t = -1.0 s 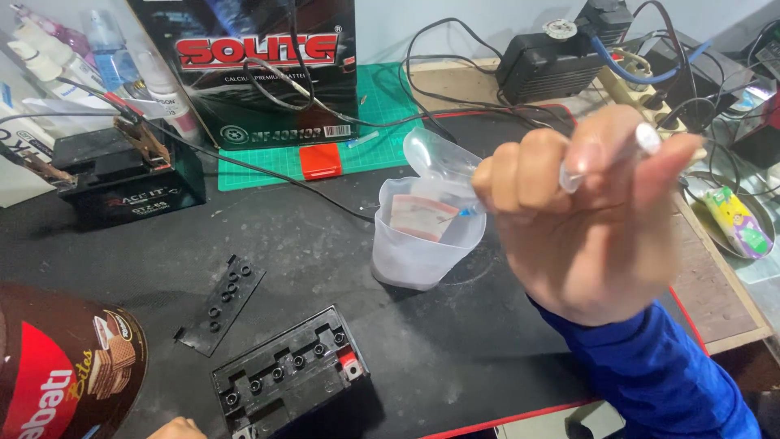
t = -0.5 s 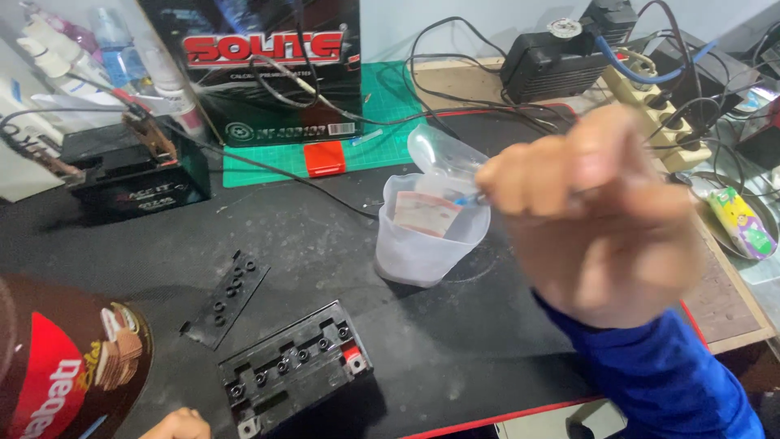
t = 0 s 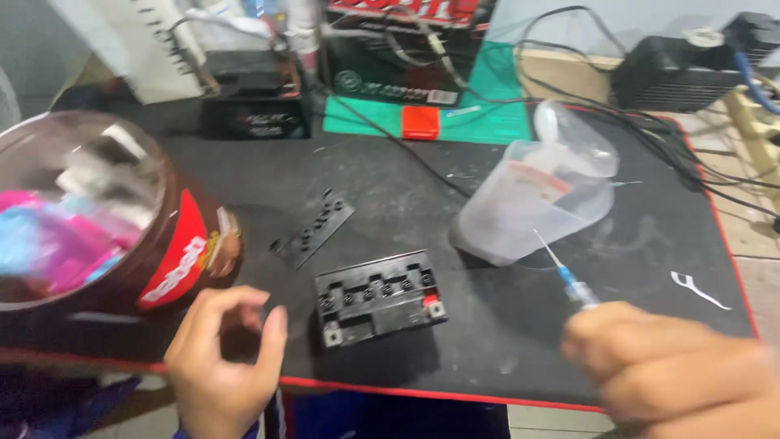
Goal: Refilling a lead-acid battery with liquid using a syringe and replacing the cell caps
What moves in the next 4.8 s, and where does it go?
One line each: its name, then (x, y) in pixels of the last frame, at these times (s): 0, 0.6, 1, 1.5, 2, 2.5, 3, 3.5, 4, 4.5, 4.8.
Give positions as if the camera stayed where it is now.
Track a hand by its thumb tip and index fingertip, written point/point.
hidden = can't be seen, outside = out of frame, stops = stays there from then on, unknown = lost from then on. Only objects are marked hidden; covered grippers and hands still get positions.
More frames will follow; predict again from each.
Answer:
small syringe with blue needle hub: (587, 305) (476, 271) (462, 273) (466, 287) stops
small black rubber cell cap: (303, 246) (319, 236) (308, 263) (344, 321) (344, 316) (349, 302) stops
left hand: (274, 312)/(264, 304) (322, 254)/(306, 255) (299, 268)/(291, 270) (311, 344)/(323, 337) (306, 346)/(313, 333) (264, 332)/(271, 325) (311, 351)/(299, 317) (334, 359)/(307, 315) (341, 372)/(313, 316) (344, 376)/(315, 312) (351, 385)/(316, 312)
right hand: (647, 425)/(645, 427) (470, 354)/(486, 355) (477, 343)/(471, 339) (372, 330)/(364, 313) (332, 338)/(333, 326) (340, 312)/(337, 303) (331, 315)/(326, 305) (332, 314)/(319, 304) (337, 314)/(324, 312) (343, 319)/(323, 306) (380, 300)/(354, 292)

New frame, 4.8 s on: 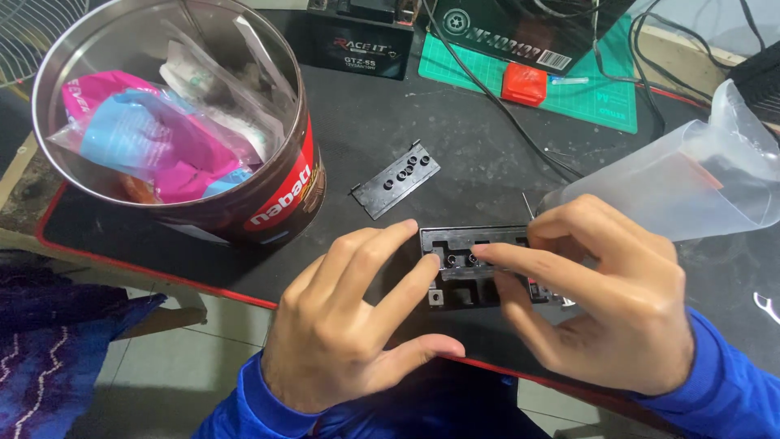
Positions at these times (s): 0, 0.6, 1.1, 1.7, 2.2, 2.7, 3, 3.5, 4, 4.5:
small black rubber cell cap: (388, 184) (392, 181) (413, 185) (468, 248) (466, 255) (460, 254) hidden hidden hidden hidden
left hand: (469, 344)/(433, 262) (377, 211)/(393, 190) (412, 193)/(410, 194) (468, 261)/(472, 262) (460, 252)/(475, 244) (448, 251)/(477, 226) (440, 263)/(475, 228) (466, 264)/(468, 247) (484, 286)/(462, 257) (480, 289)/(460, 264)
right hand: (503, 260)/(479, 247) (542, 254)/(519, 248) (518, 254)/(507, 249) (479, 247)/(470, 241) (476, 248)/(472, 244) (469, 250)/(468, 248) (468, 253)/(469, 250) (469, 256)/(471, 259) (480, 257)/(471, 256) (478, 264)/(464, 259)

